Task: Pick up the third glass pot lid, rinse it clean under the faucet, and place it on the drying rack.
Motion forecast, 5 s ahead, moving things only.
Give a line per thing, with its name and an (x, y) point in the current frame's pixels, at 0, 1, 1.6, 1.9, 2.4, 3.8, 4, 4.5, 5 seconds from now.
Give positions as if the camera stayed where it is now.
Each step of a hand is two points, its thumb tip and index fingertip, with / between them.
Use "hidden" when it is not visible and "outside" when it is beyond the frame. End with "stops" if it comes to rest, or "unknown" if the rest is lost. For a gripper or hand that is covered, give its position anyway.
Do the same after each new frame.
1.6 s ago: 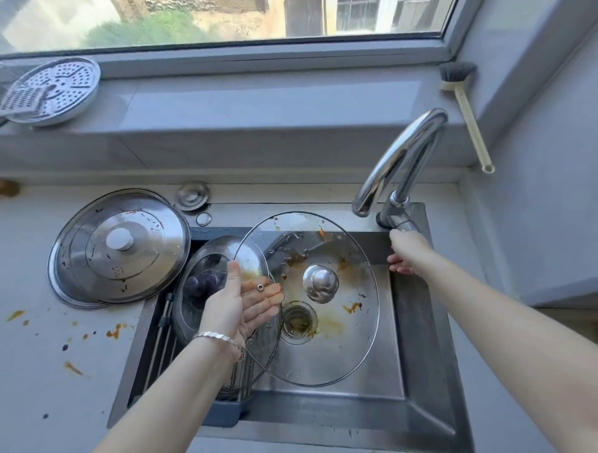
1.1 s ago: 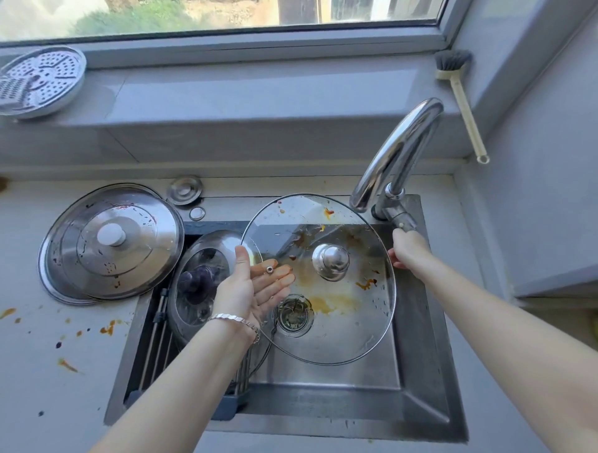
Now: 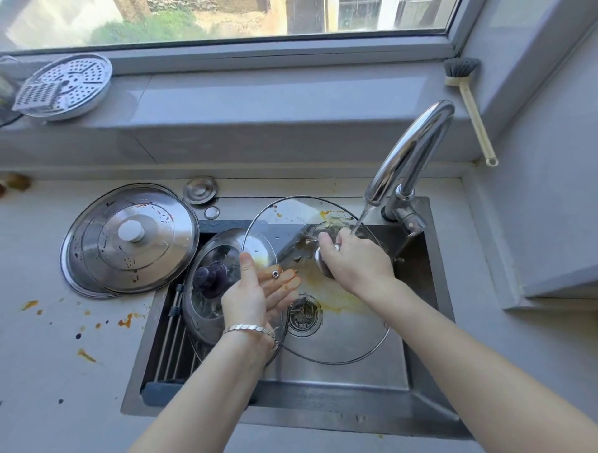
glass pot lid with metal knob: (317, 279) (308, 263) (331, 301) (340, 306) (343, 309) (322, 259) (328, 259) (306, 297) (390, 339)
left hand: (248, 247)/(277, 269) (232, 253)/(268, 267) (265, 253)/(290, 282) (285, 256)/(305, 288) (283, 254)/(308, 286) (240, 227)/(274, 252) (244, 228)/(274, 248) (247, 256)/(277, 282) (344, 283)/(321, 305)
right hand: (325, 228)/(337, 240) (350, 262)/(372, 231) (304, 265)/(298, 237) (310, 252)/(329, 218) (314, 238)/(335, 209) (290, 316)/(281, 281) (267, 283)/(262, 249) (365, 331)/(358, 286) (403, 309)/(382, 299)

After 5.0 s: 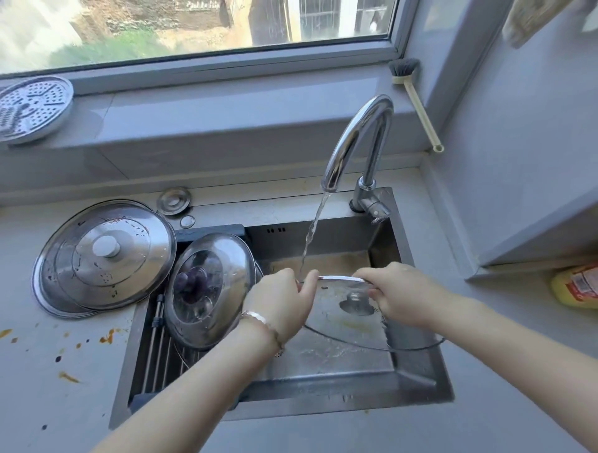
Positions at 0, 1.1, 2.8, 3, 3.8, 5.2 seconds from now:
glass pot lid with metal knob: (360, 313) (296, 248) (323, 269) (294, 255) (358, 291) (337, 283)
left hand: (313, 266)/(296, 291) (226, 247)/(251, 239) unknown
right hand: (369, 285)/(351, 279) (295, 277)/(298, 237) (242, 280)/(233, 244) (284, 320)/(271, 287) (394, 230)/(390, 242) (351, 273)/(335, 269)

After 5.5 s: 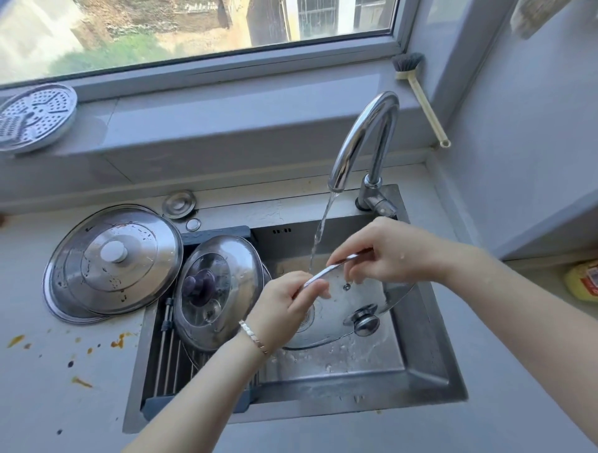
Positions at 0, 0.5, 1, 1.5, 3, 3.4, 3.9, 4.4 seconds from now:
glass pot lid with metal knob: (350, 304) (324, 290) (314, 268) (293, 293) (352, 323) (317, 330) (222, 314) (210, 324)
left hand: (330, 278)/(328, 289) (244, 284)/(274, 295) (244, 282)/(263, 296) (262, 255)/(273, 276) (257, 332)/(266, 338) (212, 338)/(223, 344) (134, 365)/(143, 368) (129, 359)/(137, 363)
right hand: (350, 269)/(323, 266) (392, 253)/(373, 271) (380, 234)/(368, 253) (375, 221)/(371, 219) (340, 285)/(350, 298) (303, 297)/(320, 294) (189, 310)/(202, 292) (191, 337)/(188, 314)

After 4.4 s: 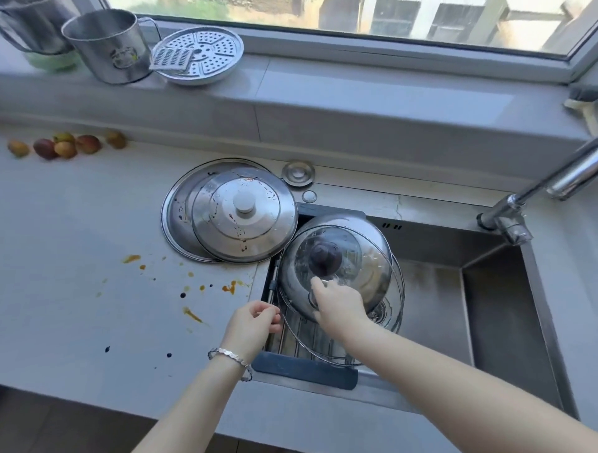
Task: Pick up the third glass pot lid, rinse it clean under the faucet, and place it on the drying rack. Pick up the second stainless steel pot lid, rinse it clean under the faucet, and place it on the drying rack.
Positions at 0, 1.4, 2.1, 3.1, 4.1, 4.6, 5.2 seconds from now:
stainless steel lid with white knob: (244, 214) (268, 173) (469, 280) (465, 260) (472, 286) (472, 288) (474, 281)
chrome faucet handle: (516, 233) (516, 233) (516, 233) (521, 231) (545, 233) stops
left hand: (272, 306)/(282, 312) (251, 175)/(251, 164) (451, 218)/(444, 240) (450, 205)/(451, 227) (466, 230)/(470, 261) (464, 231)/(478, 267) (460, 230)/(474, 265)
right hand: (318, 302)/(316, 280) (370, 260)/(364, 265) (548, 276)/(511, 288) (512, 241)/(501, 238) (467, 222)/(465, 210) (485, 212)/(479, 215) (494, 202)/(494, 203)

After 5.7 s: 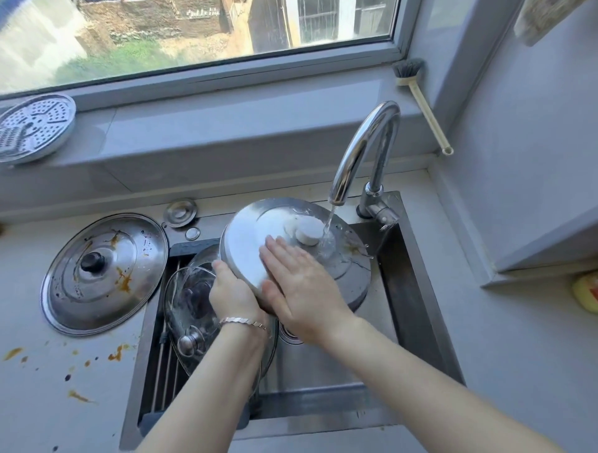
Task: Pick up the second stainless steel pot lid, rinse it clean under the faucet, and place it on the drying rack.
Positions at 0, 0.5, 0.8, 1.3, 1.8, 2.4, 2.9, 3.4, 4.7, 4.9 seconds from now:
stainless steel lid with white knob: (296, 257) (289, 250) (282, 246) (283, 246) (275, 251) (335, 301) (285, 271) (289, 270) (358, 295) (336, 287)
left hand: (221, 254)/(246, 255) (211, 249)/(238, 248) (204, 255)/(228, 249) (209, 262)/(230, 257) (192, 257)/(220, 254) (265, 253)/(290, 275) (203, 240)/(221, 270) (205, 231)/(224, 258) (318, 296)/(321, 270) (271, 288)/(288, 280)
right hand: (259, 273)/(263, 246) (294, 275)/(295, 239) (295, 282)/(310, 239) (286, 261)/(293, 222) (307, 261)/(330, 231) (262, 256)/(253, 243) (290, 245)/(311, 242) (310, 218)/(319, 249) (322, 252)/(311, 246) (349, 244)/(349, 224)

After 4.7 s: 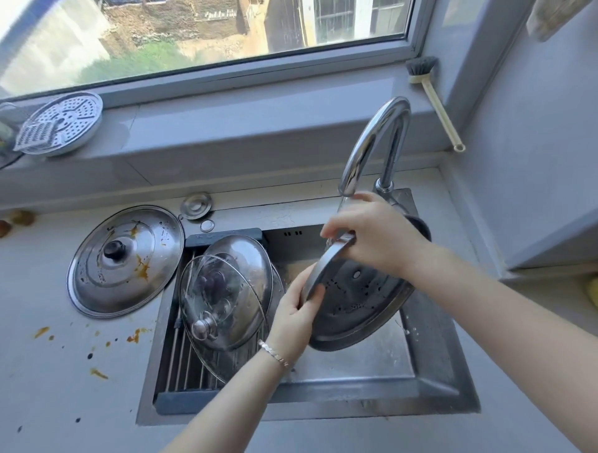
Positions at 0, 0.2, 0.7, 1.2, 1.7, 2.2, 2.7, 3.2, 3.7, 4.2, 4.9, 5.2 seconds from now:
stainless steel lid with white knob: (364, 283) (344, 278) (348, 289) (357, 279) (358, 287) (322, 262) (346, 292) (346, 287) (333, 269) (319, 252) (295, 231) (290, 220)
left hand: (326, 283)/(329, 258) (281, 275)/(297, 270) (274, 280)/(297, 282) (282, 271)/(307, 266) (281, 272)/(298, 270) (288, 267)/(301, 229) (269, 275)/(274, 279) (264, 264)/(271, 268) (259, 274)/(270, 266) (242, 252)/(246, 242) (221, 238)/(230, 228) (218, 228)/(237, 231)
right hand: (331, 241)/(320, 235) (357, 236)/(358, 217) (339, 270)/(362, 226) (301, 265)/(309, 223) (287, 287)/(283, 242) (344, 302)/(349, 280) (308, 250)/(339, 224) (290, 260)/(300, 220) (334, 248)/(368, 222) (302, 298)/(296, 252) (304, 326)/(282, 305) (324, 305)/(319, 282)

